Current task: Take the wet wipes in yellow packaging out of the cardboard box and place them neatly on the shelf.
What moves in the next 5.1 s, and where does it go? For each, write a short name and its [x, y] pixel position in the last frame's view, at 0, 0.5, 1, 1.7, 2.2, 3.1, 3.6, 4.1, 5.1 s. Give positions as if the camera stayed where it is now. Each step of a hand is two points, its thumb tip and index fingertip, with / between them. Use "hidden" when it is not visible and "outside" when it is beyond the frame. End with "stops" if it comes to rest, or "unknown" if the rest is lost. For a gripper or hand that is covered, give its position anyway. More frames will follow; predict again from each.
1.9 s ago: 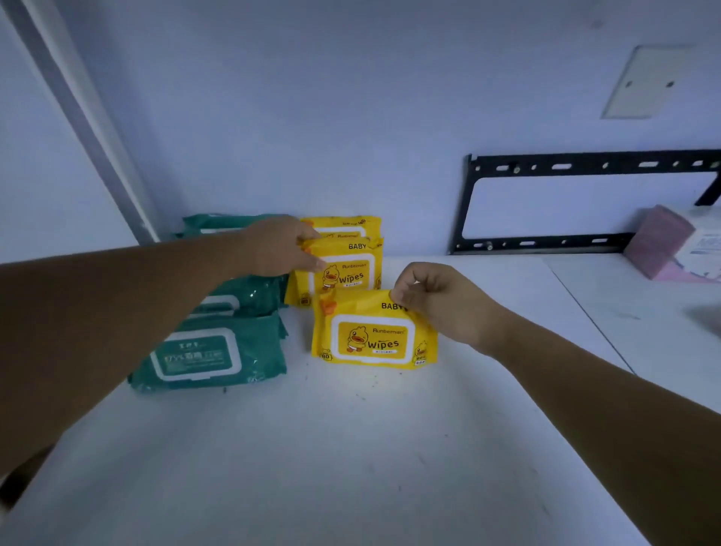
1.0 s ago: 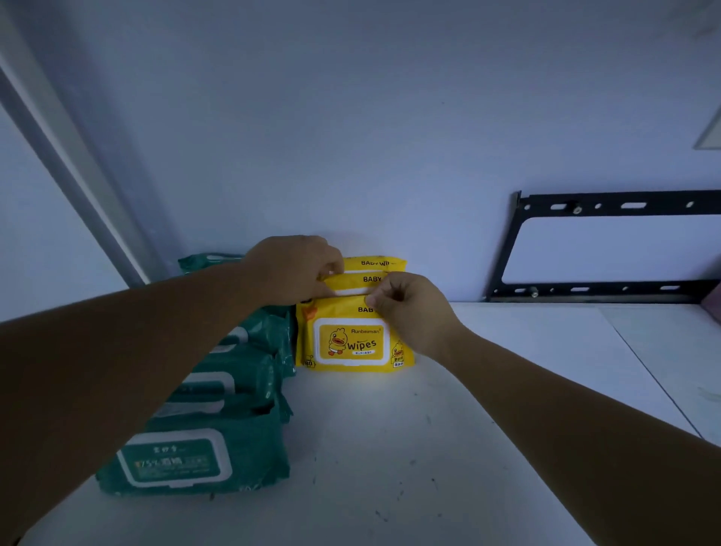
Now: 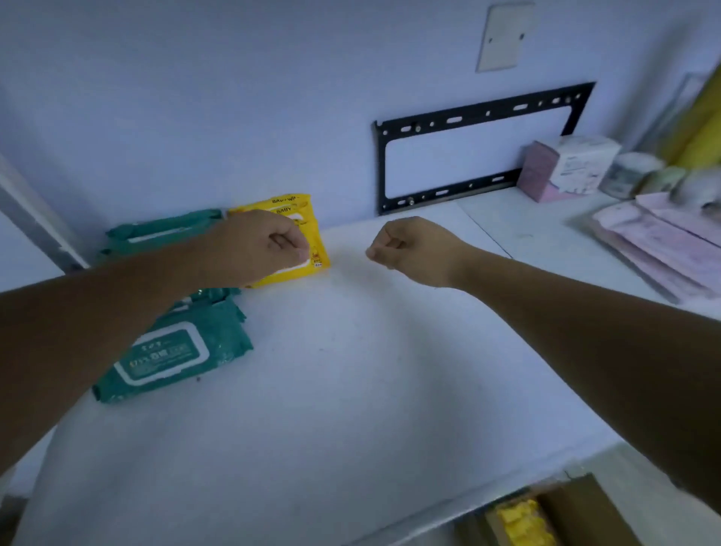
left hand: [307, 257]/[305, 256] [565, 418]/[562, 414] outside outside outside outside outside [716, 515]/[712, 509] [679, 491]/[658, 496]
right hand: [368, 250]/[379, 259] [637, 417]/[638, 421] outside outside outside outside outside outside outside

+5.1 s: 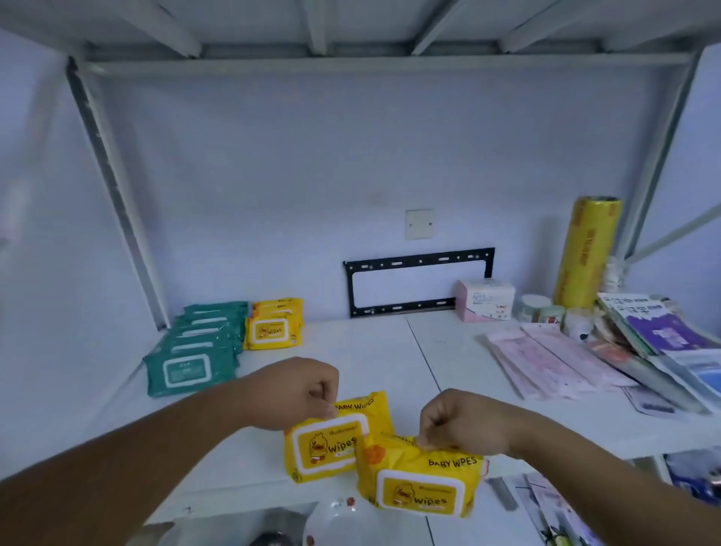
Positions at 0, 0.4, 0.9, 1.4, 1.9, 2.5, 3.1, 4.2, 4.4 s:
yellow baby wipes pack: [336, 437] [269, 371] [267, 349] [272, 344] [264, 332] [266, 322] [271, 322] hidden hidden
yellow baby wipes pack: [420, 477] [320, 404] [298, 377] [282, 357] [262, 343] [259, 338] [260, 337] [299, 366] hidden
left hand: [339, 411]/[326, 407] [272, 353]/[262, 349] [269, 336]/[263, 333] [273, 332]/[267, 328] [266, 323]/[263, 323] [261, 339]/[262, 333] [260, 338]/[260, 330] [464, 529]/[460, 528] outside
right hand: [416, 444]/[435, 452] [334, 385]/[343, 391] [310, 365]/[316, 371] [292, 350]/[297, 354] [268, 339]/[274, 340] [268, 331]/[280, 331] [278, 337]/[293, 326] outside outside

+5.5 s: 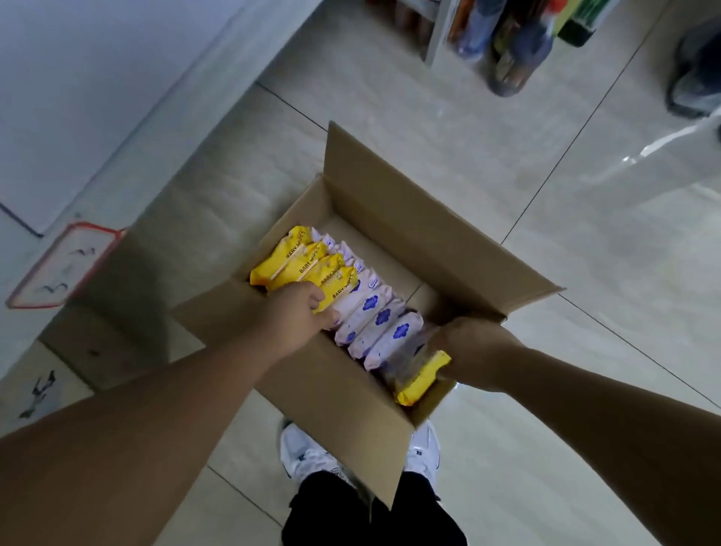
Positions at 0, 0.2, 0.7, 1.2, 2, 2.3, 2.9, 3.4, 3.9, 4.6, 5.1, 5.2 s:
yellow baby wipes pack: [422, 378] [417, 380] [406, 368] [411, 355] hidden hidden hidden hidden hidden hidden hidden hidden
left hand: [338, 320]/[320, 302] [338, 317]/[318, 292] [328, 305]/[316, 292] [327, 289]/[314, 294] unknown
right hand: [436, 373]/[428, 351] [431, 385]/[416, 352] [409, 352]/[415, 349] [409, 328]/[419, 333] unknown

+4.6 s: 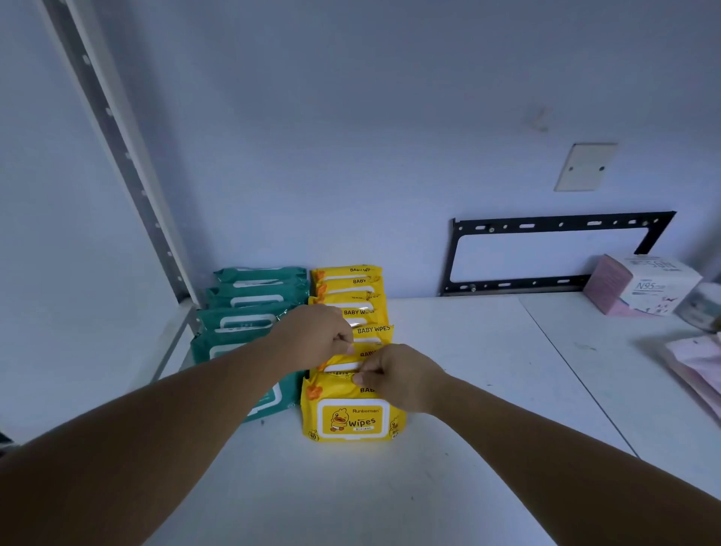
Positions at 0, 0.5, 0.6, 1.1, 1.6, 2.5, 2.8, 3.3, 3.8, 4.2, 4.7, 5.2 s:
yellow baby wipes pack: [347, 360] [348, 355] [348, 357] [366, 362] stops
yellow baby wipes pack: [353, 410] [354, 406] [372, 403] stops
left hand: [355, 345]/[348, 346] [337, 343]/[333, 350] [334, 350]/[331, 356] [409, 435]/[408, 438] outside outside outside outside outside outside outside outside
right hand: [356, 373]/[374, 390] [362, 355]/[380, 357] [364, 355]/[383, 358] [463, 432]/[478, 442] outside outside outside outside outside outside outside outside

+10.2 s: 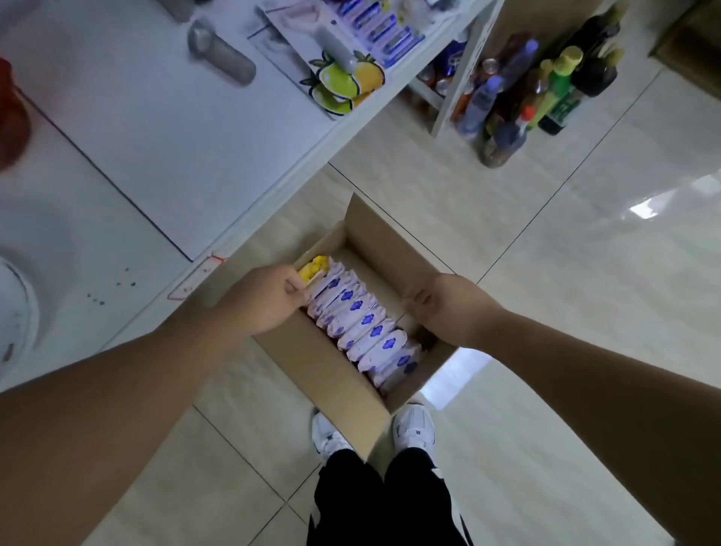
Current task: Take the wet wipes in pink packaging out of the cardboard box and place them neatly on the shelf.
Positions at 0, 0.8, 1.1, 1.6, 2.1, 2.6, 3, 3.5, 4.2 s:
yellow baby wipes pack: [312, 270] [316, 268] [319, 270] [328, 283] [334, 287] [350, 297] stops
left hand: [310, 294]/[305, 293] [313, 287]/[300, 279] [307, 282]/[303, 283] [316, 300]/[304, 281] [325, 311]/[308, 277] [348, 305]/[344, 307] [346, 295]/[348, 301] stops
right hand: [406, 300]/[405, 307] [390, 326]/[391, 329] [417, 344]/[411, 347] [412, 347]/[412, 349] [387, 329]/[393, 335] [398, 336]/[401, 336] [400, 335]/[399, 333] [381, 338]/[379, 324] [383, 336]/[378, 332]

